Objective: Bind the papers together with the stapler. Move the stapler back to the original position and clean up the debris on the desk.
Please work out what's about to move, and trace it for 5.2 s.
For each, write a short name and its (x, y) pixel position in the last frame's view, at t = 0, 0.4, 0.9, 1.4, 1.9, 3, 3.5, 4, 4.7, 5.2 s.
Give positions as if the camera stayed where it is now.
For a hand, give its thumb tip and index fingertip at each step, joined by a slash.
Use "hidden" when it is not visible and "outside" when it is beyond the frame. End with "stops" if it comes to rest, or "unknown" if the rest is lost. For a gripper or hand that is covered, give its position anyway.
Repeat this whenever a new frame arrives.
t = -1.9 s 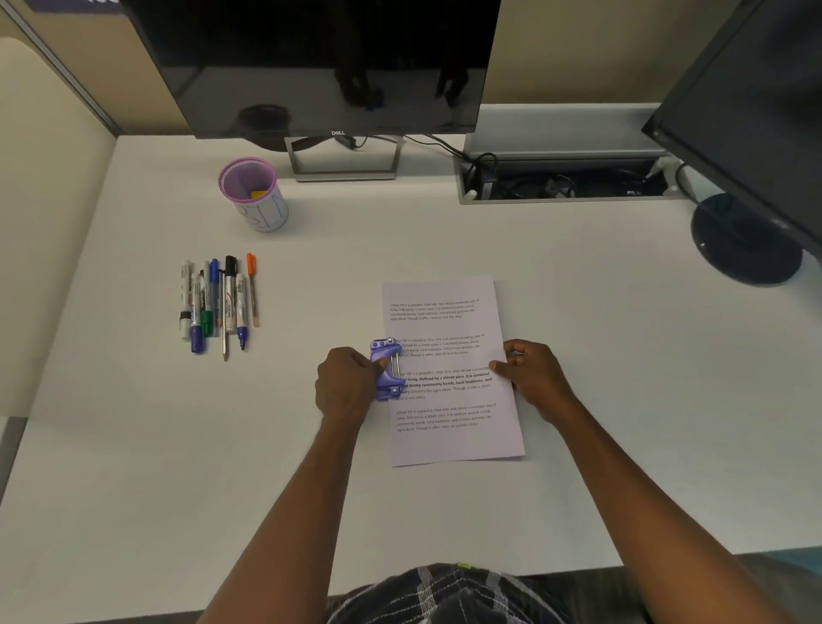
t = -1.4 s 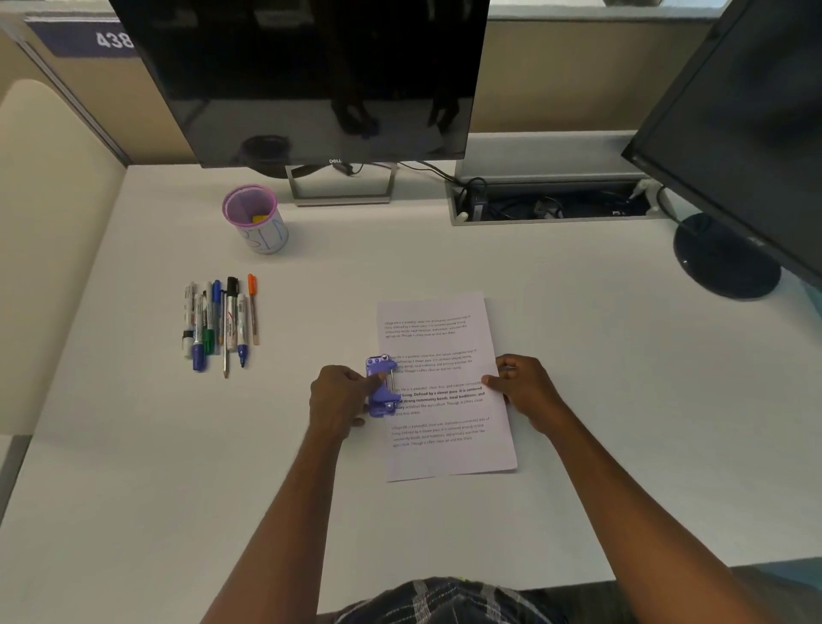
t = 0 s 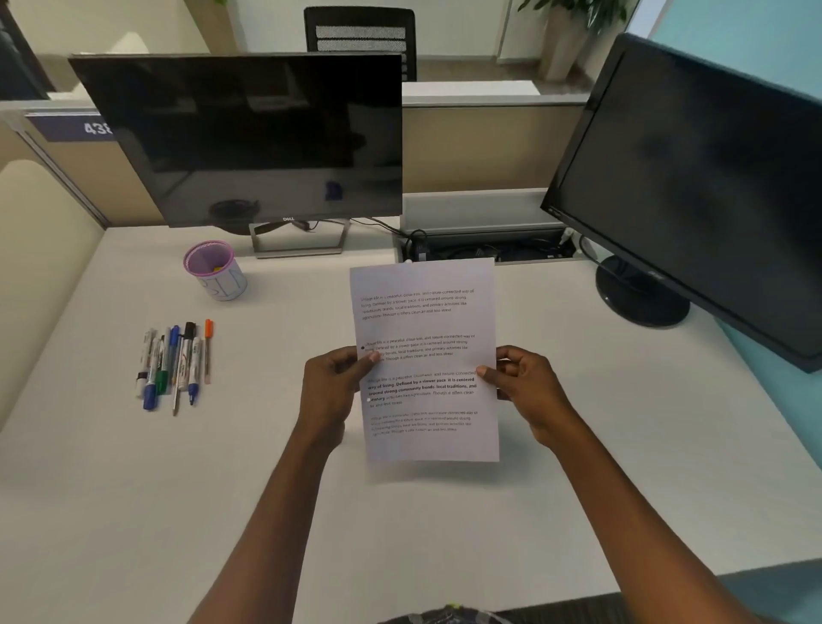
printed paper sheets: (425, 362) (440, 344) (433, 358) (441, 352) (499, 374) (527, 378) stops
left hand: (375, 355)/(380, 352) (391, 356)/(397, 349) (382, 367)/(388, 355) (392, 377)/(395, 367) (459, 388)/(459, 383) (501, 382)/(485, 372) (501, 385)/(482, 371) (503, 386)/(483, 369) (470, 400)/(455, 381) (355, 401)/(343, 380)
right hand: (480, 369)/(479, 360) (480, 359)/(482, 343) (471, 368)/(474, 353) (478, 370)/(480, 361) (536, 378)/(542, 368) (560, 381)/(580, 362) (560, 382)/(575, 363) (562, 381)/(576, 362) (581, 389)/(594, 374) (444, 397)/(453, 373)

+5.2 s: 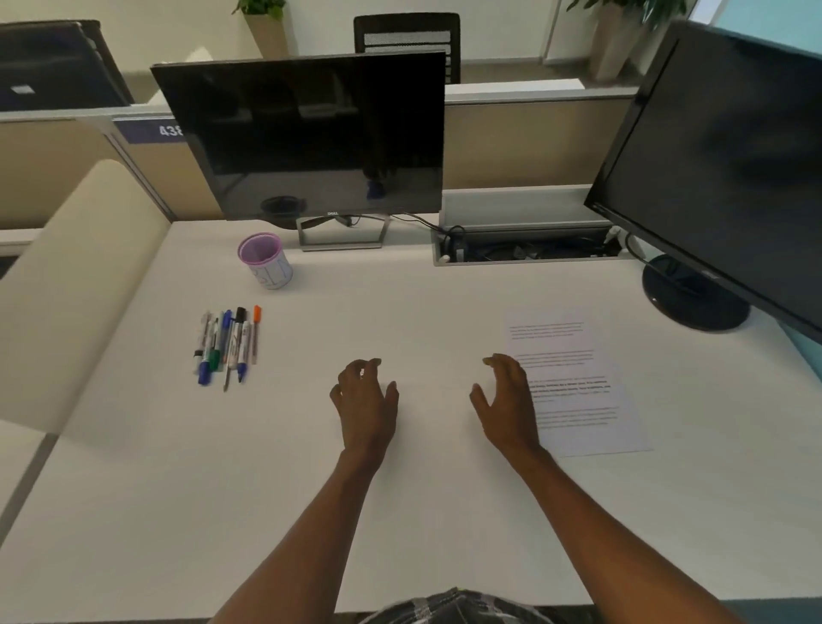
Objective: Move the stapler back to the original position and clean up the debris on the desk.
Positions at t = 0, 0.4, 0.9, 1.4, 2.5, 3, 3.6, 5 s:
purple hole punch: (358, 401) (362, 400) (363, 401) (363, 401) (292, 379) (274, 379) stops
left hand: (389, 387)/(378, 366) (356, 396)/(344, 386) (358, 396)/(356, 397) (357, 397)/(356, 395) (286, 371)/(281, 370) (270, 369)/(265, 370) (317, 401)/(312, 373) (326, 408)/(320, 380)
right hand: (476, 388)/(486, 364) (414, 415)/(434, 378) (415, 418)/(433, 379) (417, 418)/(433, 379) (415, 414)/(434, 381) (413, 412)/(432, 382) (381, 399)/(391, 380) (373, 388)/(366, 390)

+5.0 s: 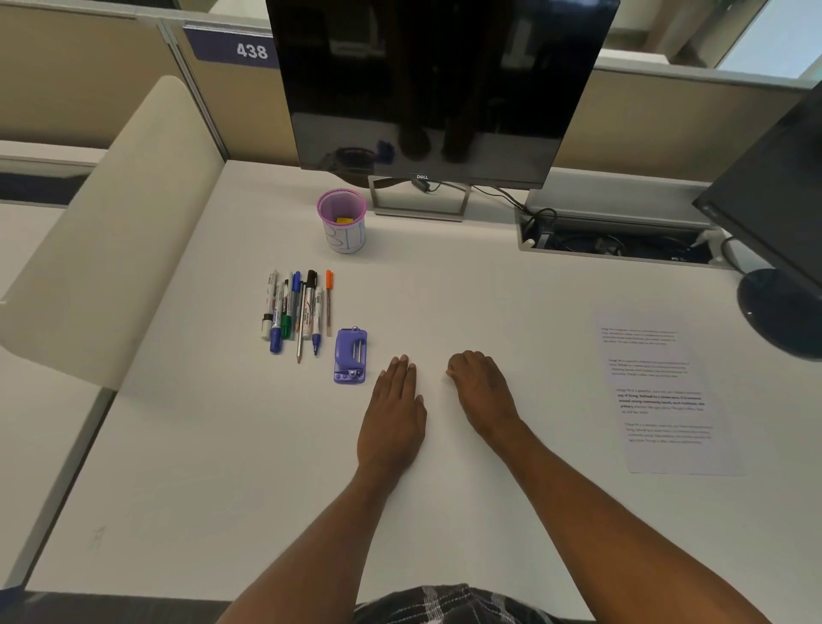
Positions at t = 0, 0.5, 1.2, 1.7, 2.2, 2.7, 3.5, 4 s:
left hand: (416, 396)/(407, 364) (417, 395)/(407, 363) (422, 403)/(410, 371) (431, 407)/(420, 374) (421, 401)/(411, 368) (416, 397)/(408, 363) stops
right hand: (462, 378)/(458, 381) (455, 361)/(458, 372) (418, 270)/(409, 272) (351, 195)/(349, 193) (353, 185)/(351, 184) (431, 252)/(425, 254) (440, 362)/(442, 351) (441, 357)/(439, 357)

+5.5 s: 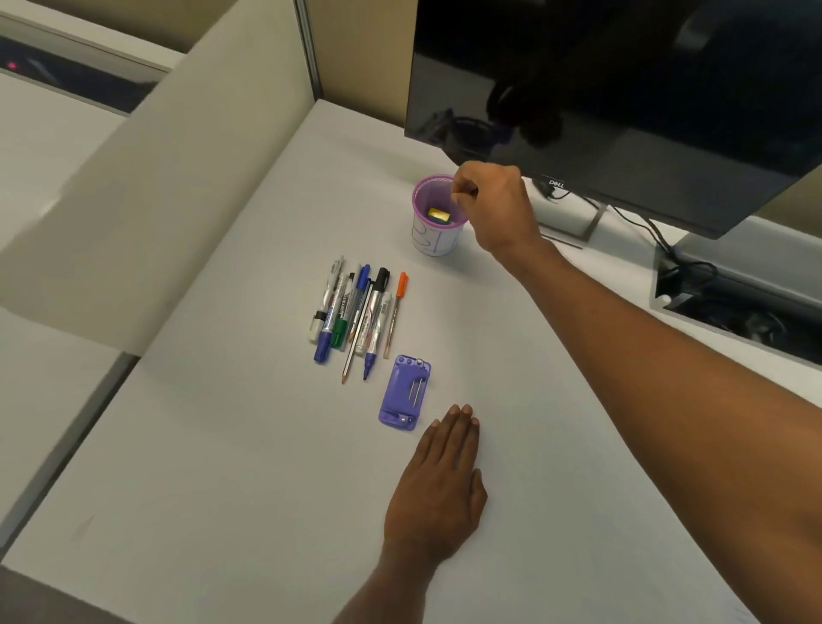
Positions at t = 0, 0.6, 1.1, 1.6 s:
right hand: (464, 189)/(458, 190) (474, 169)/(469, 166) (511, 351)/(521, 320) (533, 467)/(550, 432)

